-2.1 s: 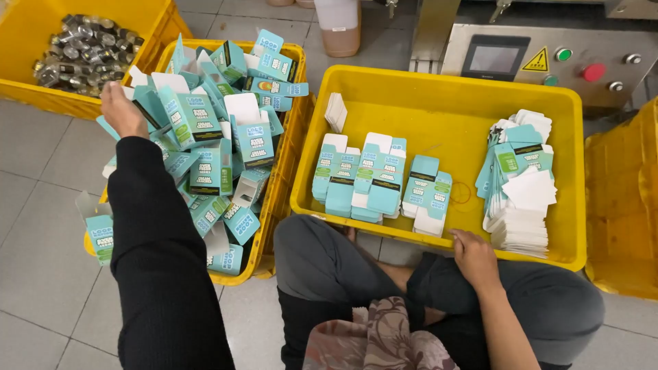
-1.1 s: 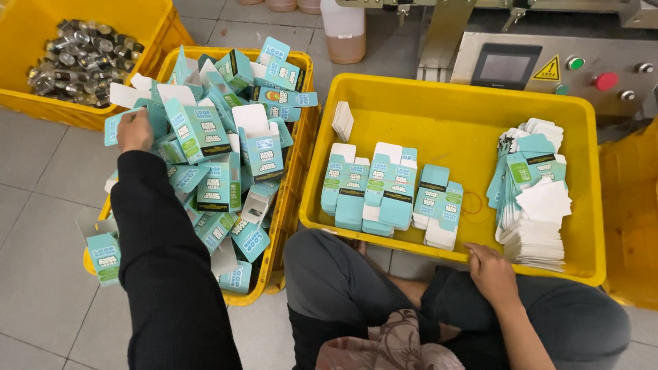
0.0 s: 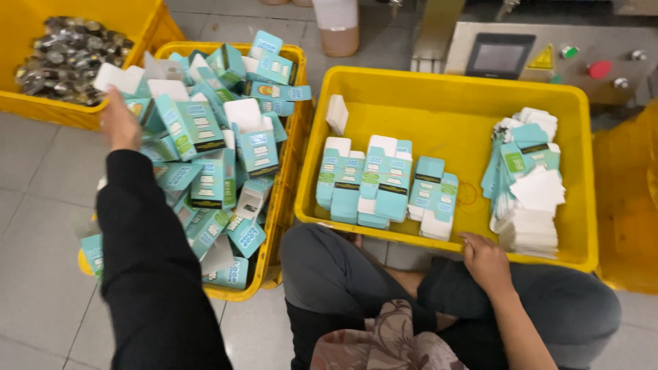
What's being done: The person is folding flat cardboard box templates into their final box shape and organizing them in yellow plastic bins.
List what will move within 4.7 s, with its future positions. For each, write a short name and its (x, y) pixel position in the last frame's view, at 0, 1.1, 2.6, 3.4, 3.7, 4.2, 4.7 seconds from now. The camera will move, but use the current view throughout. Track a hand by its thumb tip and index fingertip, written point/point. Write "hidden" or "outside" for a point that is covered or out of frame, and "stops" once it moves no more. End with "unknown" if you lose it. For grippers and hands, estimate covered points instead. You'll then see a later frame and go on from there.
teal cardboard box: (139, 109) (274, 198) stops
teal cardboard box: (434, 195) (443, 192) (481, 342) (468, 304) (467, 299) stops
left hand: (108, 88)/(133, 104) (386, 231)/(393, 221) (473, 307)/(472, 291) (492, 334)/(440, 240) (474, 323)/(440, 240) (472, 322)/(433, 239) (470, 319)/(428, 239)
right hand: (469, 244)/(463, 234) (457, 204)/(463, 201) (492, 309)/(496, 303) (475, 284)/(513, 269) (487, 273)/(485, 262) (486, 278)/(483, 266) (484, 290)/(479, 270)

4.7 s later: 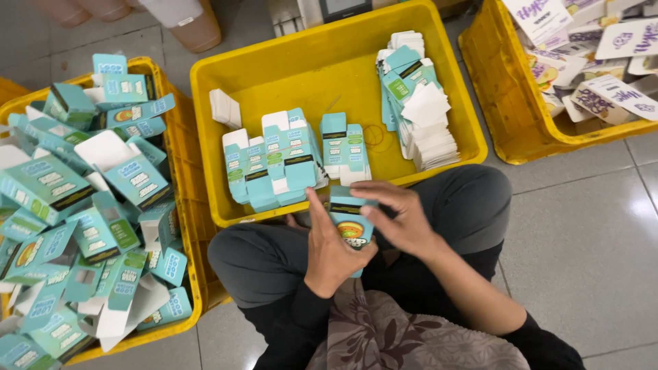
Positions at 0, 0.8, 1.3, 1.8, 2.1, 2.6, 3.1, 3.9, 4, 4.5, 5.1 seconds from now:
teal cardboard box: (351, 223) (339, 229) (326, 215) (300, 208) (292, 204) (287, 206) (300, 212) (317, 236) (316, 234) (301, 220) (303, 205)
white cardboard insert: (426, 105) (426, 105) (413, 105) (427, 94) (384, 145) (338, 173) (335, 191) (352, 211) (350, 208) (334, 201) (350, 192)
left hand: (371, 239)/(307, 187) (357, 236)/(322, 195) (350, 224)/(306, 185) (279, 193)/(314, 192) (278, 197)/(303, 191) (275, 201)/(307, 184) (279, 202)/(312, 185) (300, 217)/(323, 231) (300, 210)/(328, 224) (284, 206)/(316, 200) (287, 197)/(309, 197)
right hand: (362, 210)/(353, 194) (395, 149)/(392, 130) (419, 127)/(420, 86) (446, 96)/(447, 93) (405, 143)/(405, 129) (358, 168)/(354, 155) (344, 190)/(346, 167) (346, 202)/(343, 194) (342, 202)/(345, 178) (343, 208)/(328, 178) (360, 189)/(354, 162)

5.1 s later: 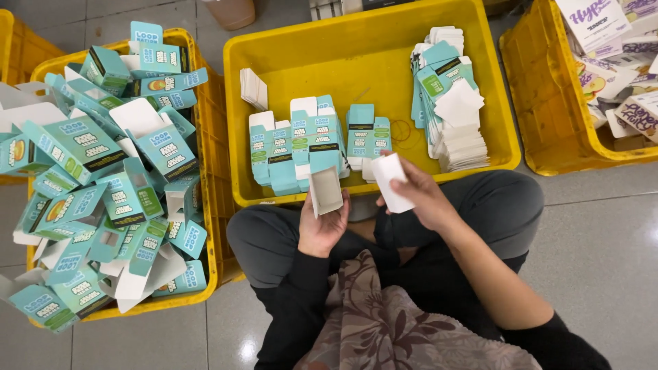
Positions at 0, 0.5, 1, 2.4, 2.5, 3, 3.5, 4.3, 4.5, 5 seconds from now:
teal cardboard box: (326, 192) (334, 192) (341, 193) (345, 190) (344, 190) (371, 216) (389, 102) (372, 52) stops
white cardboard insert: (392, 182) (357, 181) hidden (347, 205) (346, 206) hidden hidden hidden hidden hidden
teal cardboard box: (368, 137) (368, 137) (368, 137) (368, 137) (368, 137) (368, 137) (368, 137) (375, 133) (390, 118) (378, 193)
left hand: (310, 182)/(333, 185) (314, 183)/(337, 184) (323, 179)/(344, 186) (326, 174)/(344, 186) (325, 176)/(345, 186) (349, 189)/(371, 201) (373, 218)/(385, 226) (379, 213)/(382, 220) (378, 213)/(379, 215) (387, 203)/(383, 198)
right hand: (390, 181)/(384, 153) (359, 182)/(343, 182) (342, 208)/(340, 207) (358, 195)/(355, 201) (357, 190)/(350, 196) (393, 213)/(357, 178) (390, 103)/(387, 112) (382, 139)/(398, 135) (390, 122)/(400, 118) (379, 231)/(378, 208)

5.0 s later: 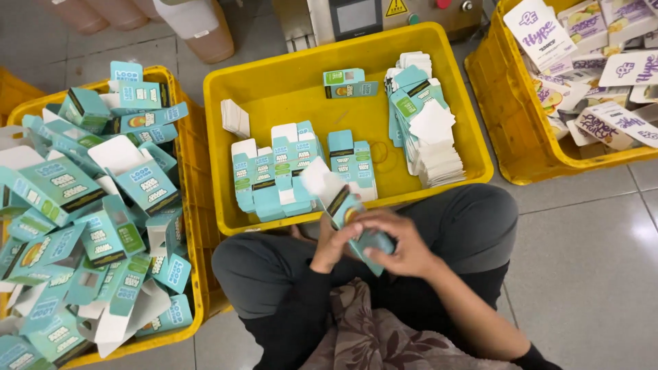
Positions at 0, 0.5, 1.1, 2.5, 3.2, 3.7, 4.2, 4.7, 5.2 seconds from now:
teal cardboard box: (352, 218) (362, 241) (365, 263) (358, 246) stops
left hand: (366, 223)/(363, 218) (360, 223)/(313, 192) (356, 238)/(350, 236) (376, 264)/(310, 207) (376, 266)/(312, 213) (377, 264)/(310, 209) (378, 268)/(306, 206) (380, 268)/(308, 206) (380, 266)/(312, 204)
right hand: (362, 251)/(359, 228) (370, 229)/(372, 185) (365, 254)/(374, 200) (371, 227)/(369, 217) (365, 226)/(359, 211) (367, 225)/(354, 212) (373, 227)/(359, 209) (374, 225)/(362, 211) (360, 239)/(354, 212)

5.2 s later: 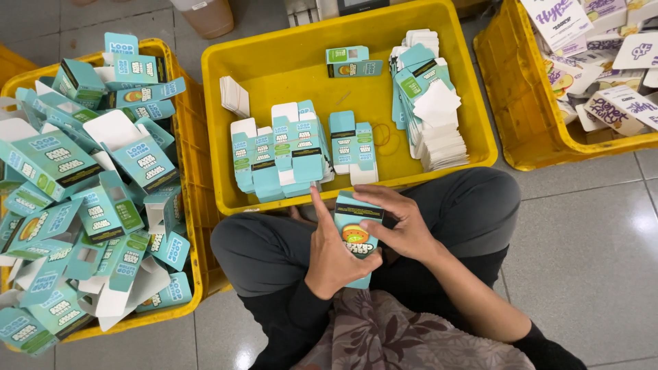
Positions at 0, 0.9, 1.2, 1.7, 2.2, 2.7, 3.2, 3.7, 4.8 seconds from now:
teal cardboard box: (357, 229) (336, 187) (326, 187) (327, 192) (326, 193) (319, 193) (318, 212) (326, 245) (337, 189)
white cardboard insert: (437, 103) (437, 103) (437, 103) (438, 95) (456, 85) (359, 156) (351, 185) (366, 197) (356, 181)
left hand: (380, 251)/(313, 186) (324, 181)/(351, 185) (318, 182)/(343, 187) (320, 185)/(343, 189) (321, 185)/(345, 189) (305, 182)/(331, 177) (297, 195)/(329, 189) (322, 239)/(352, 199) (318, 180)/(337, 193)
right hand: (360, 223)/(355, 196) (396, 167)/(406, 139) (446, 126)/(444, 104) (447, 111)/(429, 89) (451, 105)/(461, 90) (363, 184)/(366, 186) (362, 210)/(365, 209) (375, 233)/(372, 222) (374, 199)/(360, 179)

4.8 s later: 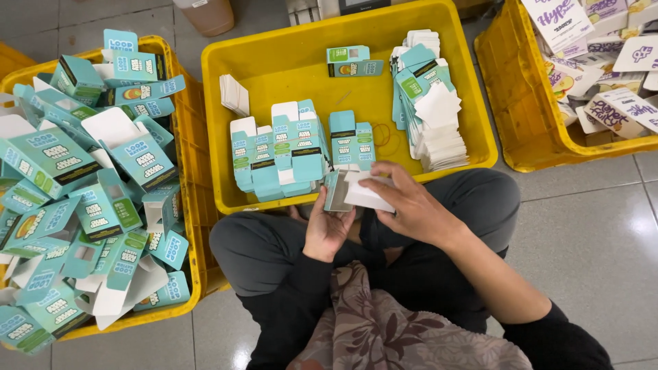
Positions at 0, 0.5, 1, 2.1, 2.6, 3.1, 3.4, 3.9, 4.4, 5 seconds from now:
teal cardboard box: (338, 192) (340, 196) (338, 196) (341, 192) (337, 194) (350, 195) (369, 130) (339, 86) stops
white cardboard insert: (368, 191) (357, 199) (344, 209) hidden (335, 207) hidden hidden hidden hidden hidden
left hand: (320, 183)/(339, 196) (326, 186)/(345, 194) (320, 182)/(340, 192) (322, 186)/(338, 195) (317, 182)/(336, 190) (330, 188)/(354, 196) (362, 213)/(374, 216) (368, 214)/(379, 217) stops
right hand: (377, 203)/(364, 183) (357, 208)/(346, 207) (350, 197)/(329, 193) (343, 209)/(324, 208) (358, 216)/(339, 192) (361, 216)/(360, 216) (380, 124)/(388, 124) (362, 133)/(383, 125) (375, 152)/(386, 144) (373, 147)/(380, 143)

